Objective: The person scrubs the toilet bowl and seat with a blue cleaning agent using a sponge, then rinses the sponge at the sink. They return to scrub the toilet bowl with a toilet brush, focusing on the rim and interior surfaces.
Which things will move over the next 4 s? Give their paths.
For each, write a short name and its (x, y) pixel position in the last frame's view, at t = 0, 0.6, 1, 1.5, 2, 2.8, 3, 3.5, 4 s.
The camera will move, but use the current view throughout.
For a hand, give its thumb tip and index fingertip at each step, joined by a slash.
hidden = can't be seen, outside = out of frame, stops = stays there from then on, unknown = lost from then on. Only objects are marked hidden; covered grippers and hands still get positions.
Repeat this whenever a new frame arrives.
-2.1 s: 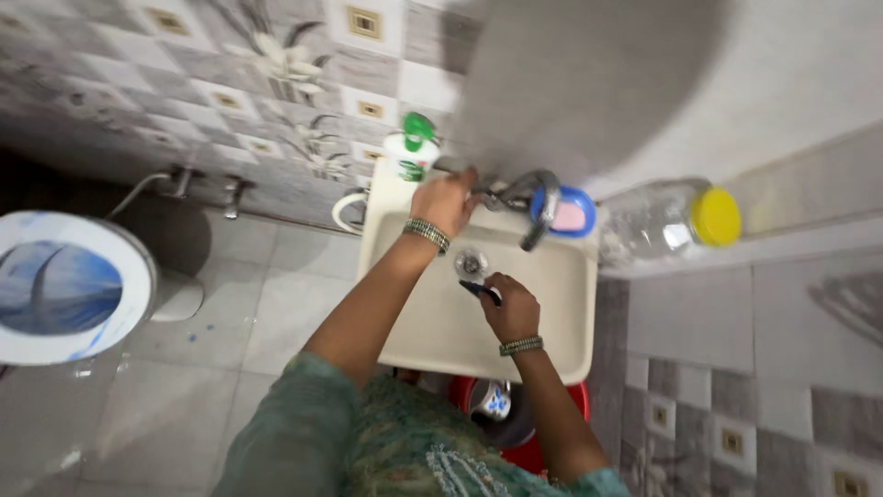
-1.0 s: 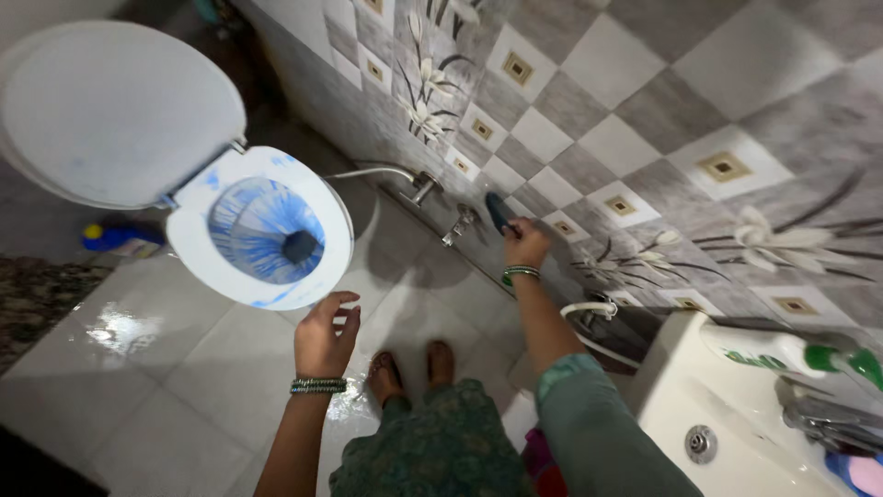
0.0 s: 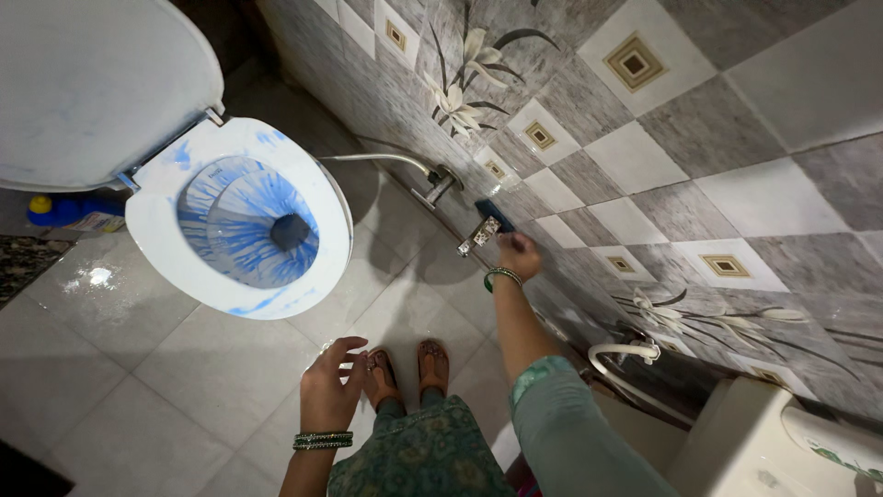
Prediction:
dark blue scrub sponge: (495, 217) (423, 248) (379, 268) (379, 268) (382, 269) (553, 249) (627, 267) (641, 286) (637, 297)
left hand: (365, 354)/(363, 342) (326, 364)/(325, 351) (326, 323)/(325, 315) (340, 304)/(341, 298) (348, 302)/(351, 293) (510, 257)/(509, 245) (567, 271)/(568, 261) (594, 288)/(593, 281) (543, 292)/(554, 285)
right hand: (503, 236)/(512, 236) (486, 246)/(491, 252) (430, 306)/(437, 304) (390, 304)/(391, 301) (394, 295)/(395, 296) (554, 294)/(556, 291) (591, 303)/(611, 303) (610, 313)/(612, 322) (618, 314)/(635, 325)

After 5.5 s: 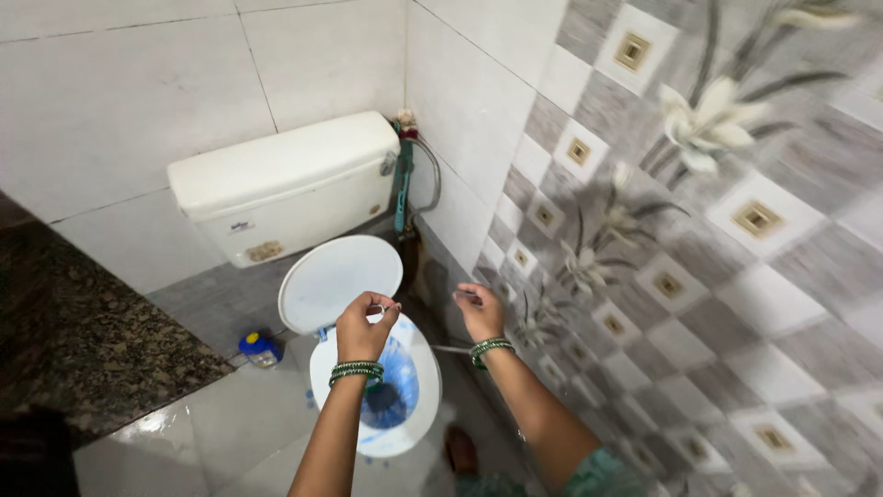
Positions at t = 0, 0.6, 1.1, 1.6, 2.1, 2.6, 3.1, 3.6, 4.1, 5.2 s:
teal toilet brush with red bristles: (404, 177) (371, 166) (387, 162) (377, 154) (366, 130) (363, 110) (353, 82) (422, 224) (424, 375) (432, 322)
white toilet seat: (378, 387) (378, 387) (378, 387) (378, 387) (378, 387) (378, 387) (378, 387) (378, 387) (378, 387) (395, 335)
left hand: (396, 308)/(389, 307) (367, 230)/(359, 229) (363, 233)/(356, 229) (365, 205)/(359, 202) (367, 146)/(353, 142) (358, 119)/(352, 120) (343, 84)/(338, 97) (332, 245)/(325, 239) (306, 407)/(302, 412) (351, 377)/(366, 400)
right hand: (458, 294)/(460, 286) (375, 220)/(366, 214) (382, 221)/(376, 217) (377, 221)/(370, 213) (369, 217)/(363, 211) (369, 237)/(368, 222) (372, 189)/(405, 155) (459, 316)/(475, 311) (463, 429)/(464, 418) (467, 391)/(467, 381)

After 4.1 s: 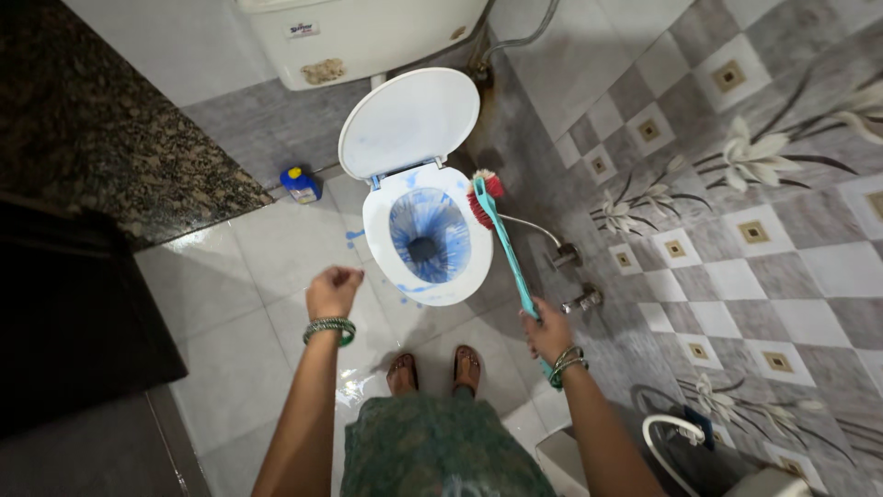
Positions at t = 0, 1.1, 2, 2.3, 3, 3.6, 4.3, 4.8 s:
teal toilet brush with red bristles: (513, 269) (523, 241) (543, 229) (543, 229) (483, 162) (469, 150) (466, 140) (474, 141)
white toilet seat: (428, 235) (438, 199) (434, 96) (441, 83) (401, 85) (405, 91) (425, 89) (428, 87)
left hand: (361, 274)/(356, 277) (394, 242)/(406, 265) (395, 103)/(370, 104) (400, 103)/(370, 70) (386, 59)/(379, 30) (392, 68)/(392, 27) (413, 91)/(417, 40) (414, 92)/(422, 42)
right hand: (522, 315)/(521, 304) (523, 276)/(522, 266) (551, 276)/(544, 273) (555, 269)/(545, 263) (489, 170)/(483, 176) (471, 154)/(465, 153) (467, 142)/(458, 147) (467, 148)/(460, 157)

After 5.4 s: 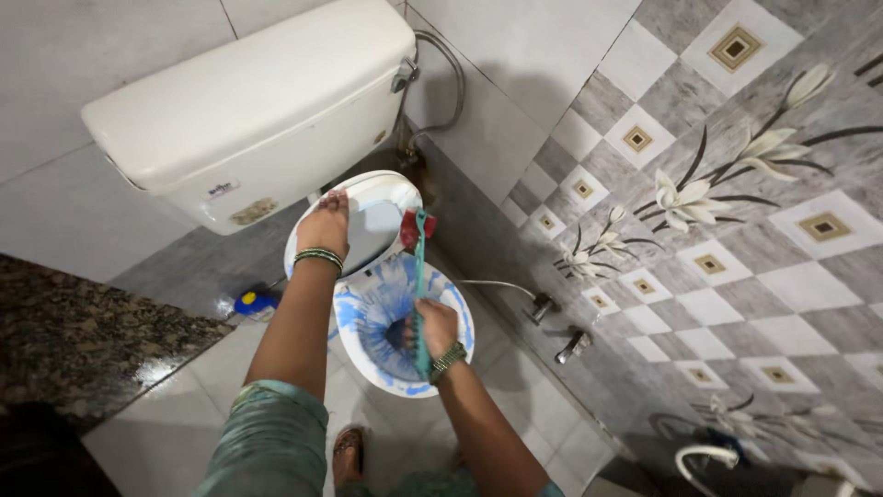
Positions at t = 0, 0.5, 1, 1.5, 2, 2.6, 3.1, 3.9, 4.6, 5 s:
teal toilet brush with red bristles: (421, 287) (399, 293) (372, 320) (411, 300) (423, 303) (412, 318) (369, 338) (315, 373) (277, 390) (284, 383)
white toilet seat: (356, 226) (360, 232) (366, 238) (358, 241) (353, 243) (356, 243) (327, 249) (321, 243) (330, 240) (332, 235)
left hand: (336, 230)/(342, 191) (343, 236)/(354, 201) (345, 260)/(358, 211) (342, 257)/(355, 214) (340, 255)/(350, 215) (333, 259)/(353, 217) (293, 242)/(333, 213) (296, 241)/(332, 208) (302, 242)/(337, 202) (304, 247)/(340, 203)
right hand: (418, 298)/(411, 305) (393, 325)/(381, 334) (372, 335)/(360, 334) (398, 344)/(392, 347) (424, 342)/(430, 323) (411, 353)/(407, 369) (366, 383)/(359, 398) (321, 407)/(316, 420) (274, 402)/(270, 423) (283, 410)/(274, 424)

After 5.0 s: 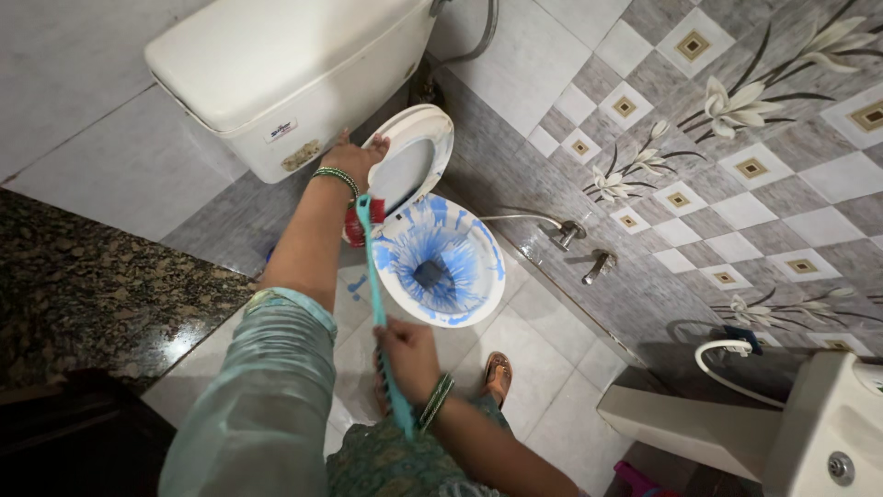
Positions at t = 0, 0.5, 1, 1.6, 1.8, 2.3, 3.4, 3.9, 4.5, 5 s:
teal toilet brush with red bristles: (379, 306) (426, 310) (422, 304) (390, 317) (385, 316) (388, 316) (406, 325) (411, 298) (416, 278) (423, 286)
white toilet seat: (400, 168) (402, 178) (408, 172) (411, 169) (409, 174) (403, 177) (325, 338) stops
left hand: (358, 188)/(388, 141) (359, 178)/(393, 145) (361, 183)/(395, 145) (362, 192)/(393, 149) (362, 194)/(391, 152) (358, 198)/(386, 154) outside/(221, 446) outside/(230, 448) (272, 450)/(252, 408) (279, 443)/(261, 404)
right hand: (384, 330)/(377, 342) (447, 359)/(445, 351) (448, 336)/(429, 318) (411, 330)/(399, 312) (402, 333)/(390, 316) (403, 338)/(391, 320) (466, 378)/(454, 342) (456, 352)/(448, 320) (475, 327)/(454, 293) (486, 329)/(459, 294)

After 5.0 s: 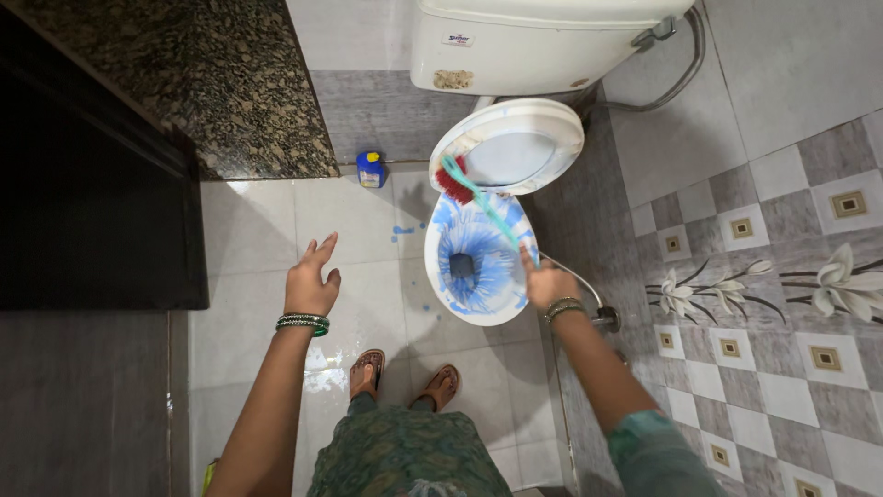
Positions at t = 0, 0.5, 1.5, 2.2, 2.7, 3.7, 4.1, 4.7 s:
teal toilet brush with red bristles: (497, 221) (480, 221) (474, 223) (455, 222) (520, 218) (474, 227) (466, 217) (465, 226)
white toilet seat: (509, 152) (509, 152) (509, 152) (536, 115) (531, 104) (543, 103) (534, 100) (550, 98)
left hand: (333, 274)/(334, 235) (337, 277)/(337, 238) (344, 274)/(344, 237) (422, 176)/(428, 133) (479, 82)/(485, 61) (478, 79)/(491, 53) (472, 84)/(482, 57) (480, 78)/(493, 53)
right hand: (532, 284)/(523, 244) (503, 274)/(500, 244) (492, 275)/(494, 250) (475, 276)/(477, 247) (517, 266)/(524, 244) (465, 241)/(474, 232) (458, 232)/(464, 223) (461, 233)/(464, 225)

